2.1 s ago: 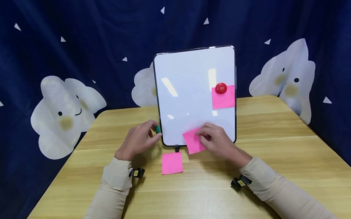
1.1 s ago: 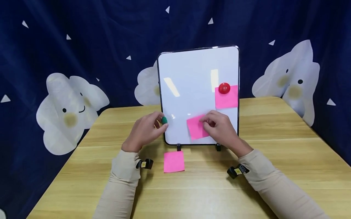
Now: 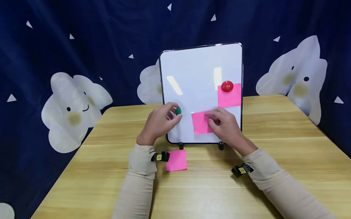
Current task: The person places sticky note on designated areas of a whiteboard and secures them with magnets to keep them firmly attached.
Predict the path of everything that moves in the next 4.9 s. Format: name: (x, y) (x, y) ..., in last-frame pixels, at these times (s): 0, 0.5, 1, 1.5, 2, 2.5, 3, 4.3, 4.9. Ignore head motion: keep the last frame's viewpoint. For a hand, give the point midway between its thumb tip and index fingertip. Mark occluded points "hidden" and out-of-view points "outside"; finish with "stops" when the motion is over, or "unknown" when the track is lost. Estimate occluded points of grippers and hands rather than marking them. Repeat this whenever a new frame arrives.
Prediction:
green round magnet: (178, 111) (183, 109) (191, 110) (196, 113) (201, 114) (204, 116) stops
left hand: (179, 113) (185, 110) (192, 111) (197, 113) (201, 115) (204, 117) (205, 117) (205, 116) (186, 121)
right hand: (207, 118) (207, 118) (207, 121) (210, 121) (209, 121) (210, 120) (211, 120) (213, 120) (216, 124)

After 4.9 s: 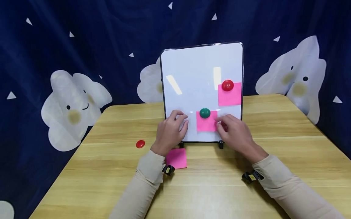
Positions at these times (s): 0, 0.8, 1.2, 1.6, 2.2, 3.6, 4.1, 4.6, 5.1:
left hand: (187, 120) (163, 128) (154, 130) (148, 132) (143, 135) (142, 142) stops
right hand: (216, 123) (218, 134) (215, 138) (206, 144) (190, 149) (183, 160) (182, 161) (181, 160) (184, 163)

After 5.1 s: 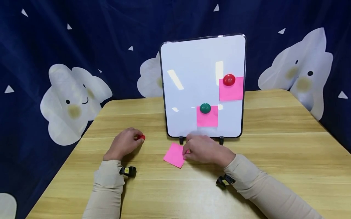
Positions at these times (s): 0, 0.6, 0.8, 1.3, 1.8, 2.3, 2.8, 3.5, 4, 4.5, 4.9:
pink sticky note: (175, 156) (177, 158) (177, 157) (178, 160) (181, 158) (180, 156) (180, 154) (181, 154) (181, 150) (180, 146) (180, 146)
red round magnet: (141, 138) (142, 138) (142, 138) (142, 138) (141, 137) (141, 136) (144, 134) (143, 132) (144, 131) (145, 128) (146, 128)
left hand: (141, 139) (142, 139) (142, 139) (142, 140) (142, 138) (142, 135) (144, 135) (144, 134) (144, 133) (145, 130) (147, 130)
right hand: (183, 159) (182, 159) (183, 159) (185, 157) (186, 153) (184, 152) (183, 152) (183, 153) (183, 150) (182, 145) (182, 144)

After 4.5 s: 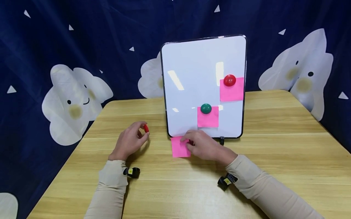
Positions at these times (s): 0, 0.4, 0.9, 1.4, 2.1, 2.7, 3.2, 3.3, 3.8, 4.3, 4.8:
pink sticky note: (181, 147) (181, 146) (183, 141) (186, 137) (183, 126) (182, 119) (182, 112) (182, 112) (180, 105) (179, 103) (177, 101)
red round magnet: (146, 128) (147, 129) (148, 126) (153, 122) (156, 105) (165, 97) (164, 93) stops
left hand: (146, 130) (147, 130) (148, 128) (153, 123) (156, 105) (165, 97) (165, 92) stops
right hand: (182, 145) (183, 144) (186, 139) (188, 135) (185, 125) (184, 117) (184, 111) (184, 110) (181, 104) (179, 103) (178, 101)

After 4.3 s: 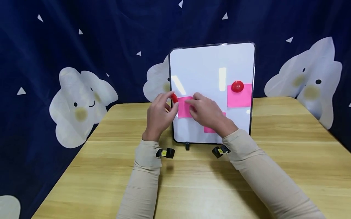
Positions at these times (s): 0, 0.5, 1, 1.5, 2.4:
red round magnet: (174, 98) (173, 97) (174, 95) (176, 93) (180, 93)
left hand: (175, 98) (174, 97) (175, 94) (176, 92) (180, 92)

